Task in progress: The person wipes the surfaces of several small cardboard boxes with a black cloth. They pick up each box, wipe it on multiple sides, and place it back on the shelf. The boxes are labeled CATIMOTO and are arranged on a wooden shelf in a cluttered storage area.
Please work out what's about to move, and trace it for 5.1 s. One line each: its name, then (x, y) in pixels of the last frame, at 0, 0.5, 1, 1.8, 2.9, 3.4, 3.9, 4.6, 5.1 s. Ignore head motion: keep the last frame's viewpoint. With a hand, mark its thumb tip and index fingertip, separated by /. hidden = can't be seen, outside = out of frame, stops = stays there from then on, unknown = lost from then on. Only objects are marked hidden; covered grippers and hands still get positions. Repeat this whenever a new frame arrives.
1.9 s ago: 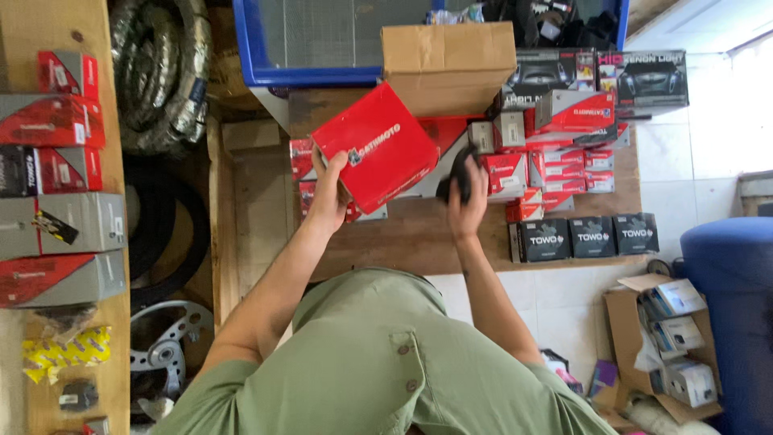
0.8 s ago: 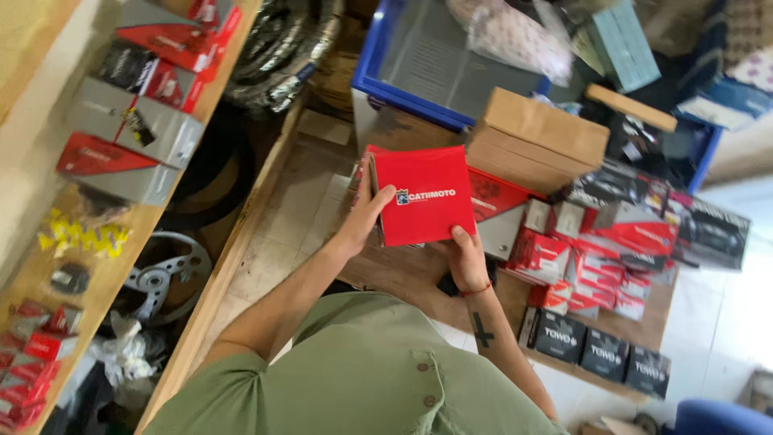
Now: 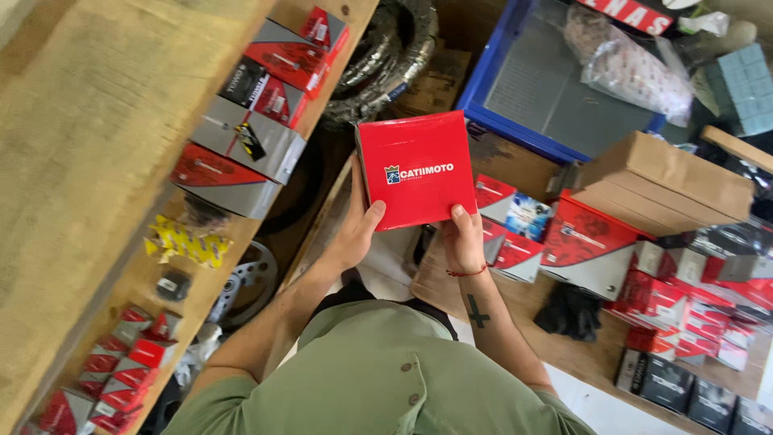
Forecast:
large red CATIIMOTO box: (417, 170) (366, 125) (318, 7) outside outside outside outside outside outside
left hand: (389, 203)/(359, 157) (323, 162)/(279, 98) outside outside outside outside outside outside outside
right hand: (455, 205)/(454, 186) (394, 136)/(392, 117) outside outside outside outside outside outside outside

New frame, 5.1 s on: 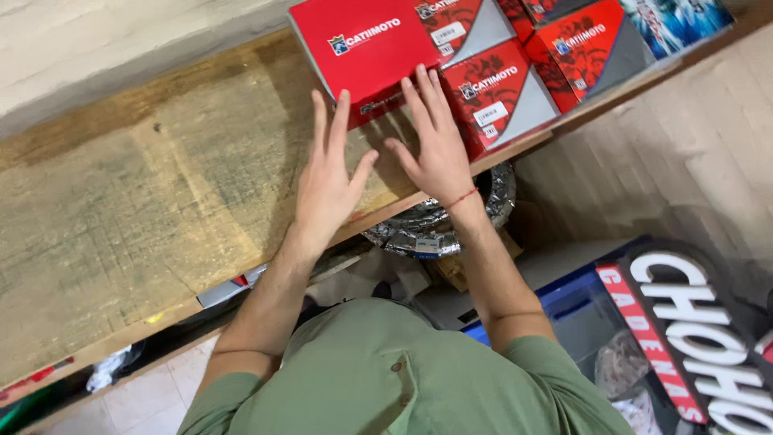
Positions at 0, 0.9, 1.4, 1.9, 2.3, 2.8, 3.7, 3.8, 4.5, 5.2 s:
left hand: (374, 153)/(347, 87) (293, 337)/(311, 368) (316, 396)/(313, 398) outside outside outside outside outside outside outside
right hand: (383, 137)/(402, 80) (334, 367)/(332, 359) outside outside outside outside outside outside outside outside

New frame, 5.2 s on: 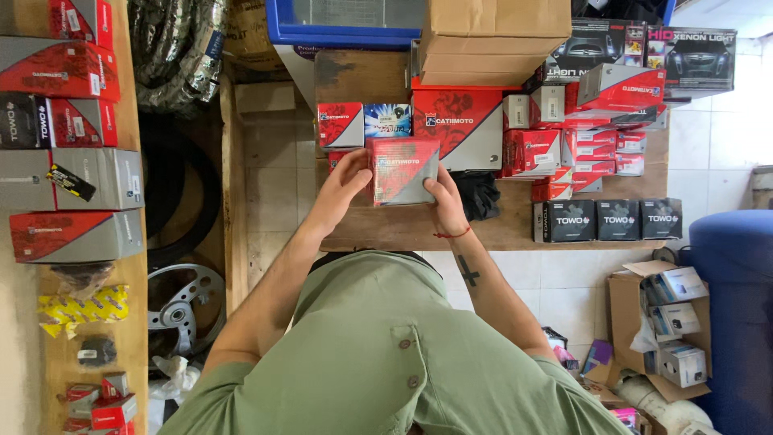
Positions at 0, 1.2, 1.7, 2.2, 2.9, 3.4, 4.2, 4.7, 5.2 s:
small red and grey CATIIMOTO box: (403, 172) (409, 204) (408, 184) (393, 187) (387, 183) (396, 182) (399, 187) (405, 191) (401, 182)
left hand: (373, 175)/(370, 150) (382, 224)/(385, 178) (375, 225)/(355, 149) (379, 225)/(366, 160) (373, 206)/(361, 160) (344, 167)/(367, 178) (379, 208)/(370, 157) (384, 226)/(380, 171) (336, 188)/(360, 156)
right hand: (422, 182)/(424, 151) (424, 228)/(432, 183) (430, 192)/(436, 156) (443, 185)/(419, 162) (432, 194)/(413, 150) (413, 179)/(413, 160) (404, 211)/(415, 162) (418, 176)/(409, 158) (407, 200)/(418, 157)

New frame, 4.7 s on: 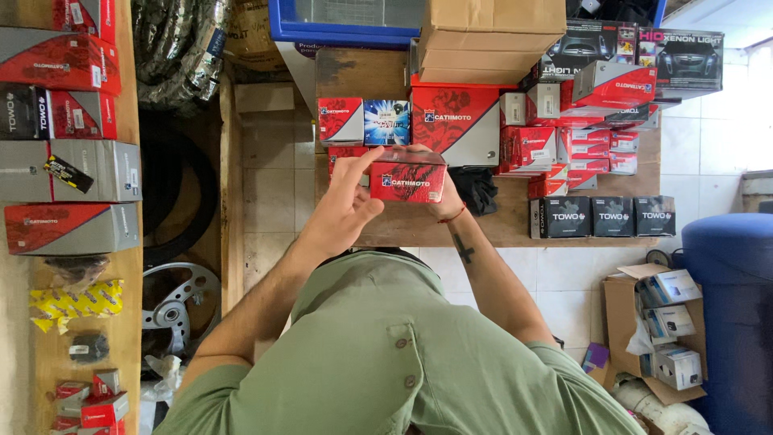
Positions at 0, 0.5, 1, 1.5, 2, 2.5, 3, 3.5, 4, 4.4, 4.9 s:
black cloth: (476, 190) (476, 190) (476, 190) (476, 190) (476, 190) (476, 190) (454, 190) (460, 181) (442, 183) (445, 178) (397, 151)
small red and grey CATIIMOTO box: (406, 175) (401, 166) (385, 168) (393, 161) (390, 154) (402, 160) (384, 166) (389, 171) (375, 162) (392, 168) (380, 173)
left hand: (386, 203)/(381, 153) (338, 167)/(361, 141) (368, 190)/(375, 142) (377, 178)/(369, 150) (375, 173)/(358, 142) (380, 193)/(350, 126) (363, 187)/(367, 163) (370, 187)/(361, 153) (367, 176)/(353, 152) (384, 182)/(369, 162) (380, 194)/(372, 134)
right hand: (418, 164)/(408, 147) (407, 187)/(418, 145) (402, 185)/(399, 144) (394, 177)/(411, 140) (399, 169)/(405, 146) (421, 165)/(421, 140) (461, 172)/(468, 171) (460, 189)/(465, 171) (441, 183)/(449, 169) (440, 183)/(449, 167) (395, 181)/(385, 156)

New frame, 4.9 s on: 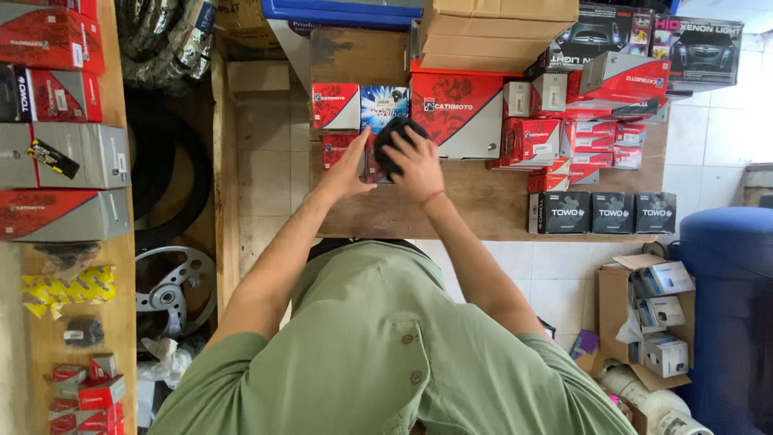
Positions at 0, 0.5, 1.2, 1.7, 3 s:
black cloth: (396, 143) (395, 138) (411, 155) (409, 148) (417, 144)
left hand: (377, 187)/(371, 125) (374, 190)/(367, 123) (375, 190)/(367, 121) (374, 191)/(369, 121) (376, 191)/(385, 135)
right hand: (394, 174)/(383, 148) (394, 161)/(383, 142) (420, 177)/(404, 160) (410, 170)/(398, 150) (413, 136)/(415, 129)

